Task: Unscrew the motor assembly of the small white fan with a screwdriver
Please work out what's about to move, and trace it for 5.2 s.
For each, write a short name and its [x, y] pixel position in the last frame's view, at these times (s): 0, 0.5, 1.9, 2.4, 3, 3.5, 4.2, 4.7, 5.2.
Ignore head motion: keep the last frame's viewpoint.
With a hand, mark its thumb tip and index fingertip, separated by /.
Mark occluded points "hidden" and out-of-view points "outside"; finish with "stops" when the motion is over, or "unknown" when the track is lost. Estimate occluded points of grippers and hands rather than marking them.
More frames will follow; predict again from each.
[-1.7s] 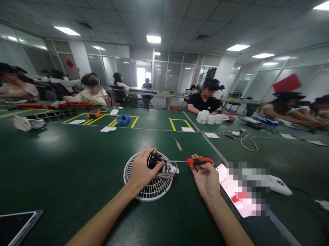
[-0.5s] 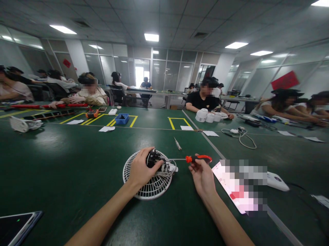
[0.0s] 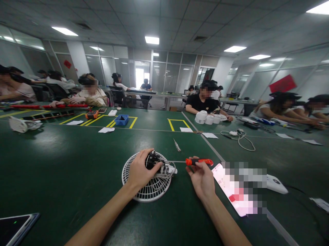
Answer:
right hand: [195, 161]/[196, 158] [192, 156]/[194, 162] [194, 160]/[196, 158] [193, 156]/[196, 160] [193, 154]/[193, 161] [191, 156]/[192, 159] [185, 159]/[187, 160] [186, 159]/[189, 158] [186, 162]/[191, 157]

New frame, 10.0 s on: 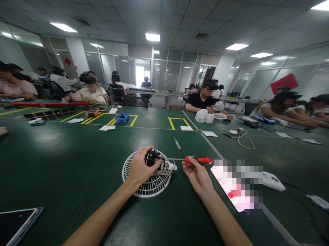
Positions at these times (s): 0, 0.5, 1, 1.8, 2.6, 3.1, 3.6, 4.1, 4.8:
right hand: [187, 155]/[190, 158] [187, 160]/[194, 154] [187, 158]/[193, 156] [190, 156]/[195, 155] [190, 155]/[192, 156] [188, 159]/[196, 153] [193, 155]/[194, 155] stops

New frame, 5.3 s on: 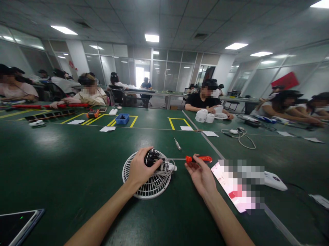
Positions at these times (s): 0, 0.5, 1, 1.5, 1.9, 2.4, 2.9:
orange and black screwdriver: [191, 159] [190, 158] [191, 160] [189, 159] [192, 160] [194, 171] [191, 171]
right hand: [192, 156]/[196, 155] [191, 158]/[197, 153] [192, 163]/[197, 153] [190, 156]/[196, 155] [193, 153]/[196, 156] [188, 155]/[189, 159] [183, 164]/[186, 156]

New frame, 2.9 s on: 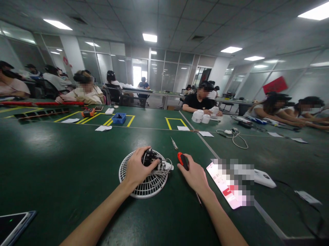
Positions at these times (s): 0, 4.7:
small white fan with black motor: [145, 173] [47, 173]
left hand: [157, 159]/[151, 148] [92, 146]/[93, 146]
right hand: [180, 163]/[182, 155] [168, 170]/[173, 177]

